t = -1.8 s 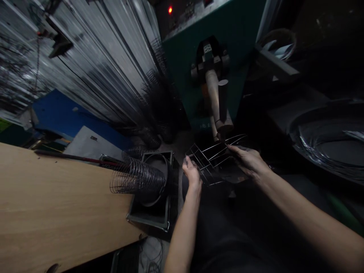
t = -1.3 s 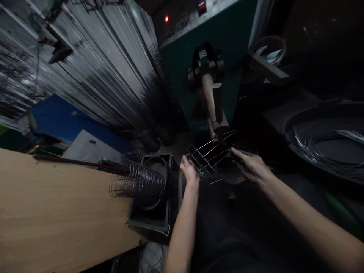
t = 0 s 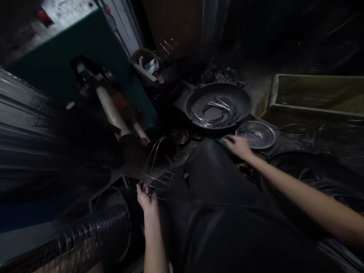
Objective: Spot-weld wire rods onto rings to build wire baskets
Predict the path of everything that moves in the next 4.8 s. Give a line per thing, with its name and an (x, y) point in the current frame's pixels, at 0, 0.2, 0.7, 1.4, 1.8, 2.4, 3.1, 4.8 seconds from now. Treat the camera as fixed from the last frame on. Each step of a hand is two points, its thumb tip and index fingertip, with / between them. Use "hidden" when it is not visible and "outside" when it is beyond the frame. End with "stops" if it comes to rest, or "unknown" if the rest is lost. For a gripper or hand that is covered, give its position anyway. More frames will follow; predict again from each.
round wire basket with arched handle: (159, 171) (161, 173) (150, 176) (143, 176) (143, 176) (144, 175) (146, 172) hidden
left hand: (138, 184)/(142, 182) (136, 184)/(142, 182) (126, 186)/(131, 180) (122, 190)/(129, 185) (121, 185)/(131, 181) (121, 182)/(130, 177) (118, 183)/(126, 178) outside

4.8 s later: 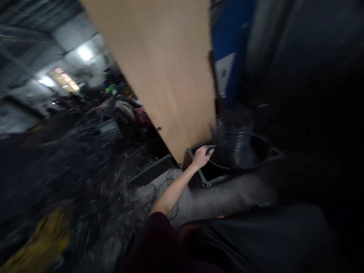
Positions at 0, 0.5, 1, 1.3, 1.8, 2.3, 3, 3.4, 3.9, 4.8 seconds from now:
round wire basket frame: hidden (252, 120) outside outside outside outside outside outside outside outside
left hand: (217, 150)/(219, 148) (241, 111)/(236, 116) (335, 138)/(322, 145) outside outside outside unknown

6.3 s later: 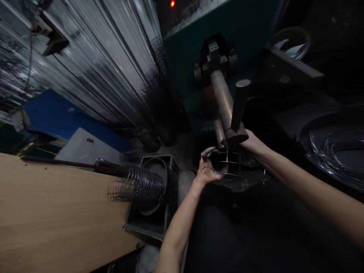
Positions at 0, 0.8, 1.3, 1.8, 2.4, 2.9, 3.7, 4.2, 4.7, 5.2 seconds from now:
round wire basket frame: (230, 164) (228, 160) (230, 164) (230, 164) (227, 167) (224, 161) (220, 160) (242, 196) (258, 239) (254, 226)
curved wire rod: hidden hidden (243, 150) (243, 150) (243, 150) (224, 147) (246, 143) (259, 141) (246, 174) (243, 166)
curved wire rod: hidden hidden hidden hidden (269, 137) (240, 130) (236, 152) (273, 149) (255, 178) (275, 188)
left hand: (233, 168)/(214, 148) (224, 163)/(215, 150) (186, 181)/(175, 172) (334, 216)/(331, 195) (231, 175)/(219, 154) (220, 163)/(206, 148) unknown
right hand: (224, 136)/(230, 133) (222, 131)/(224, 131) (361, 157)/outside outside (264, 147)/(258, 146) (232, 134)/(233, 133) (224, 133)/(228, 134) (260, 156)/(263, 151) (255, 165)/(245, 163) (258, 167)/(244, 155)

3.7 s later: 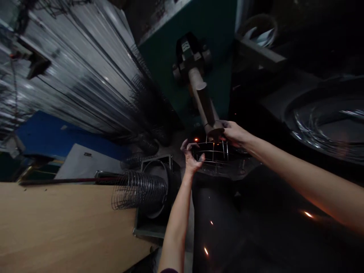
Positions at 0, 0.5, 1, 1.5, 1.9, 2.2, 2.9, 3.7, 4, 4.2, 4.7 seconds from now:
round wire basket frame: (213, 154) (239, 185) (258, 224) (254, 213) (257, 216) (252, 214) (256, 215) (260, 216) (255, 212) (253, 204) (228, 159)
curved wire rod: (232, 135) (244, 131) (236, 164) (234, 156) (241, 156) (248, 160) (249, 159) (249, 158) (247, 162) (239, 157) (217, 146)
curved wire rod: (224, 144) (256, 137) (243, 166) (264, 172) (252, 159) (257, 165) (259, 164) (261, 162) (257, 165) (248, 160) (223, 144)
right hand: (210, 129)/(214, 128) (245, 145)/(248, 139) (243, 154)/(235, 153) (248, 155)/(233, 146) (249, 189)/(242, 174) (245, 200)/(239, 195) unknown

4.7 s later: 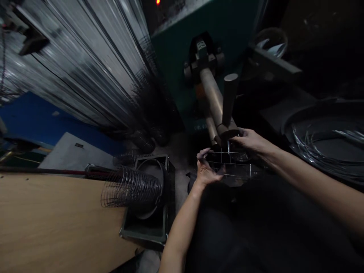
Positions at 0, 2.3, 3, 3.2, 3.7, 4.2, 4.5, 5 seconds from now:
round wire basket frame: (229, 164) (220, 158) (256, 177) (266, 186) outside outside outside outside
curved wire rod: (221, 149) hidden (259, 157) (276, 164) (251, 178) (251, 181) (258, 185) (248, 178)
curved wire rod: (229, 148) hidden (267, 160) (286, 168) (253, 180) (254, 183) (261, 187) (251, 180)
left hand: (225, 168)/(209, 152) (211, 158)/(202, 147) (244, 170)/(250, 174) (243, 177)/(246, 184) (223, 186)/(226, 178) (232, 189)/(235, 179) (229, 189)/(234, 180) (230, 185)/(233, 178)

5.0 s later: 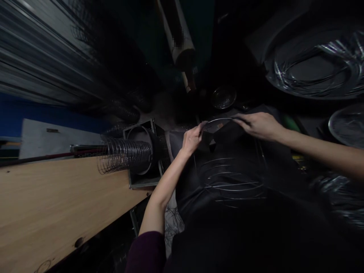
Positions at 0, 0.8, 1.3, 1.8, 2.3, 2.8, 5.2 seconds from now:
round wire basket frame: (234, 182) (228, 171) (227, 169) (227, 166) (227, 166) (227, 165) (194, 124)
curved wire rod: (220, 118) (192, 95) (192, 94) (192, 88) (193, 90) (197, 88) (210, 94)
curved wire rod: (222, 119) (195, 95) (194, 94) (194, 89) (196, 90) (200, 88) (215, 101)
left hand: (203, 129)/(206, 123) (184, 103)/(186, 99) (184, 101)/(186, 98) (183, 99)/(186, 96) (181, 99)/(183, 99) (183, 98)/(185, 100) (166, 121)/(174, 127)
right hand: (236, 123)/(232, 119) (214, 95)/(200, 90) (214, 93)/(201, 89) (208, 92)/(202, 88) (203, 90)/(205, 90) (204, 88)/(207, 88) unknown

